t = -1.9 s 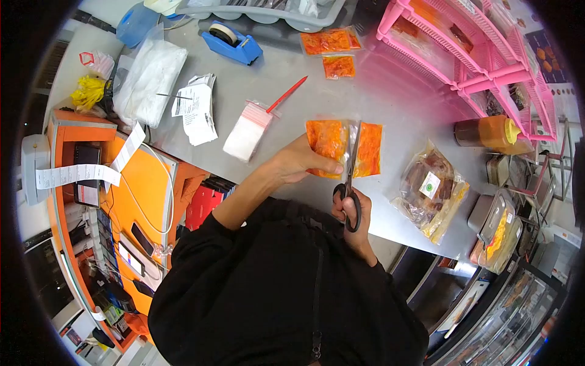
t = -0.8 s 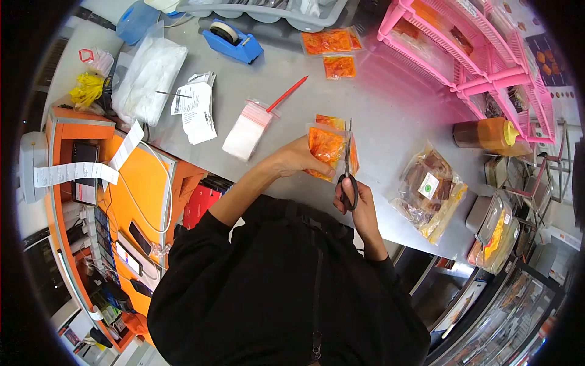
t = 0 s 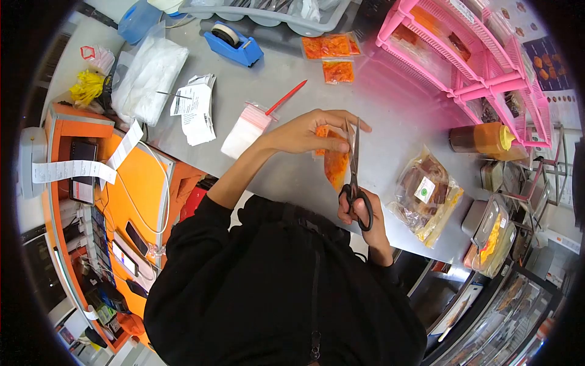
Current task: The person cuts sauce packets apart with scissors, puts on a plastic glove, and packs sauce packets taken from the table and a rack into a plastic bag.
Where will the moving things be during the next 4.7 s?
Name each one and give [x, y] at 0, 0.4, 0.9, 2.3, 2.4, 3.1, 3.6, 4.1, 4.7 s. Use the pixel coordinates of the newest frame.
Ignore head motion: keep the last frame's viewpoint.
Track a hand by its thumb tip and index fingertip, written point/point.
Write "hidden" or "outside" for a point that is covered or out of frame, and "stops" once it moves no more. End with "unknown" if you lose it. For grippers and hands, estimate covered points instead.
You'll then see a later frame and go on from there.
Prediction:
black-handled scissors: [355, 183] [352, 180] [397, 166] [385, 166] [374, 172] [368, 187] [371, 187] [374, 187] [379, 190]
pair of orange sauce packets: [336, 165] [326, 178] [317, 204] [335, 139] stops
pair of orange sauce packets: [337, 59] [337, 59] [337, 59] [342, 77] [341, 85] [354, 129] [365, 136] [369, 127] [373, 127]
left hand: [349, 151]/[353, 148] [345, 165]/[339, 162] [337, 196]/[334, 188] [335, 72]/[345, 53] [333, 77]/[347, 57] [347, 111]/[372, 98] [362, 114]/[382, 98] [363, 137]/[381, 128] [374, 165]/[376, 127]
right hand: [356, 198]/[345, 209] [363, 195]/[342, 209] [408, 170]/[384, 180] [385, 172]/[374, 188] [371, 179]/[364, 192] [370, 207]/[360, 207] [374, 208]/[363, 212] [375, 211]/[358, 214] [383, 222]/[356, 216]

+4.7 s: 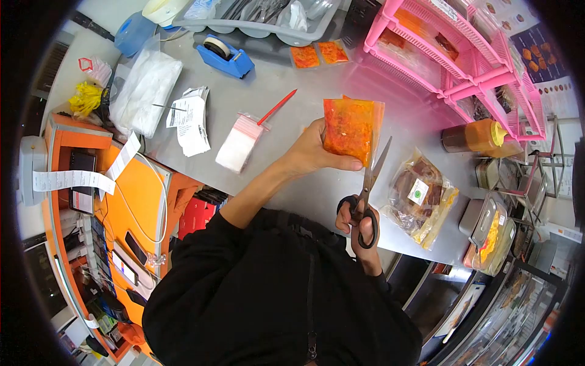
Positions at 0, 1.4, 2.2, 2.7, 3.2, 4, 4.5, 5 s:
black-handled scissors: [366, 192] [378, 176] [373, 171] [418, 164] [413, 163] [386, 154] [333, 179] [337, 181]
pair of orange sauce packets: [351, 130] [354, 147] [330, 155] [319, 143] [325, 138] stops
orange sauce packet: [304, 57] [304, 57] [304, 57] [304, 57] [304, 57] [309, 54] [305, 93] [322, 102]
orange sauce packet: [333, 52] [333, 52] [333, 52] [333, 52] [333, 52] [328, 53] [322, 94] [351, 106]
left hand: [359, 168]/[361, 131] [350, 182]/[357, 151] [332, 196]/[338, 168] [321, 162]/[307, 127] [311, 78]/[286, 58] [306, 49]/[315, 48] [311, 97]/[316, 86] [342, 121]/[335, 95]
right hand: [369, 223]/[345, 219] [398, 186]/[363, 200] [387, 175]/[361, 191] [430, 176]/[407, 179] [419, 174]/[400, 181] [392, 160]/[373, 179] [331, 193]/[327, 205] [340, 199]/[325, 203]

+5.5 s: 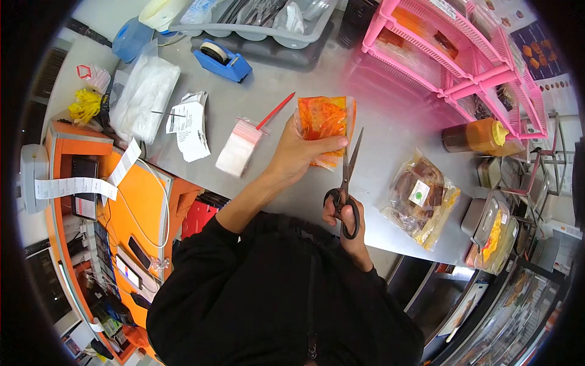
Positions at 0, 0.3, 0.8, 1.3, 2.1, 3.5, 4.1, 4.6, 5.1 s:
black-handled scissors: [345, 188] [341, 193] [348, 191] [358, 184] [366, 171] [390, 161] [379, 164] stops
orange sauce packet: [322, 119] [323, 120] [332, 125] [345, 135] [340, 143] [311, 143] [315, 158] stops
orange sauce packet: [352, 117] [356, 115] [367, 121] [372, 128] [379, 138] [347, 176] stops
left hand: [346, 140]/[335, 112] [347, 143]/[334, 109] [352, 155]/[343, 115] [361, 171]/[354, 123] [353, 178]/[350, 140] [321, 167]/[318, 133] [314, 155]/[318, 142] [302, 144]/[311, 140] [301, 143]/[314, 139]
right hand: [347, 206]/[331, 212] [338, 211]/[328, 216] [347, 209]/[331, 213] [358, 195]/[341, 206] [367, 177]/[348, 189] [379, 165]/[377, 181] [381, 175]/[391, 171] [359, 185]/[370, 176] [356, 186]/[368, 178]

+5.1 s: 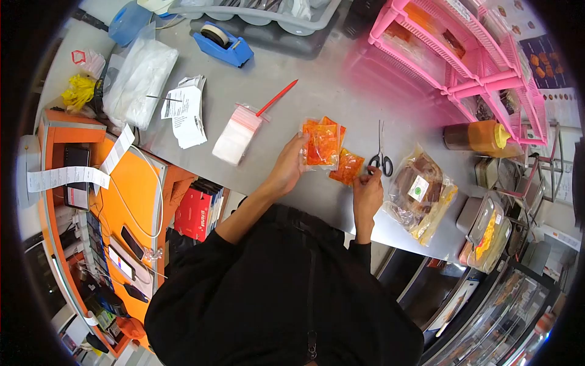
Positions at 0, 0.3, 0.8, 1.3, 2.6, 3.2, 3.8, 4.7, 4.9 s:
orange sauce packet: [321, 145] [309, 135] [295, 131] [309, 140] [371, 108] hidden hidden hidden hidden
orange sauce packet: [347, 167] [346, 167] [343, 172] [341, 175] [394, 95] hidden hidden hidden hidden
left hand: [304, 133]/[317, 128] [293, 124]/[306, 120] [282, 125]/[291, 115] [296, 133]/[306, 124] [356, 103]/[360, 99] [297, 159]/[311, 162] [281, 224]/[309, 210] [330, 132]/[325, 119] [332, 132]/[328, 124]
right hand: [357, 178]/[368, 171] [352, 180]/[362, 176] [356, 173]/[365, 165] [354, 178]/[360, 172] [369, 125]/[379, 100] [434, 18]/[439, 16] [426, 9]/[439, 11] [337, 145]/[346, 130] [333, 144]/[346, 127]

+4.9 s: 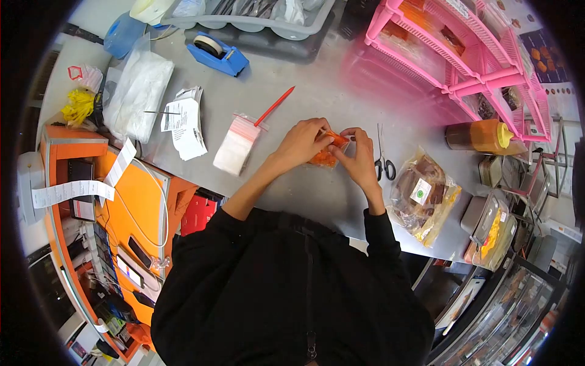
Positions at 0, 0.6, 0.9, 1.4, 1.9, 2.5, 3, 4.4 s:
pair of orange sauce packets: [322, 158] [322, 158] [322, 158] [322, 158] [322, 158] [317, 147] [316, 144] [428, 61]
pair of orange sauce packets: [335, 141] [326, 119] [340, 122] [439, 24] hidden hidden hidden hidden
left hand: [330, 139]/[326, 131] [318, 112]/[313, 111] [331, 109]/[327, 110] [320, 105]/[322, 100] [293, 124]/[294, 119] [309, 151]/[300, 130] [310, 151]/[306, 130] [312, 133]/[314, 121]
right hand: [332, 152]/[345, 134] [372, 144]/[373, 126] [357, 122]/[360, 110] [440, 22]/[444, 19] outside [413, 75]/[431, 68] [321, 153]/[315, 119] [431, 59]/[431, 54]

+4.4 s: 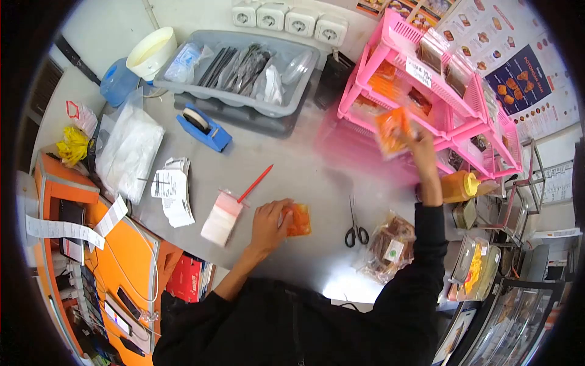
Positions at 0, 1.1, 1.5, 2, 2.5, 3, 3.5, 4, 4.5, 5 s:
pair of orange sauce packets: [296, 220] [296, 220] [296, 220] [296, 221] [296, 219] [298, 224] [318, 196] hidden hidden hidden
left hand: [289, 213]/[290, 202] [286, 213]/[286, 205] [278, 216]/[274, 200] [283, 212]/[283, 205] [297, 217]/[295, 203] [298, 219]/[295, 215] [280, 199]/[282, 187] [270, 222]/[270, 211] [272, 221]/[271, 210] [261, 237]/[263, 227]
right hand: [395, 134]/[396, 127] [375, 74]/[379, 68] [384, 83]/[392, 84] [311, 223]/[315, 213] [304, 227]/[315, 211] [296, 236]/[306, 217] [324, 212]/[320, 187] [397, 86]/[400, 81] [375, 81]/[388, 60] [383, 94]/[396, 78]

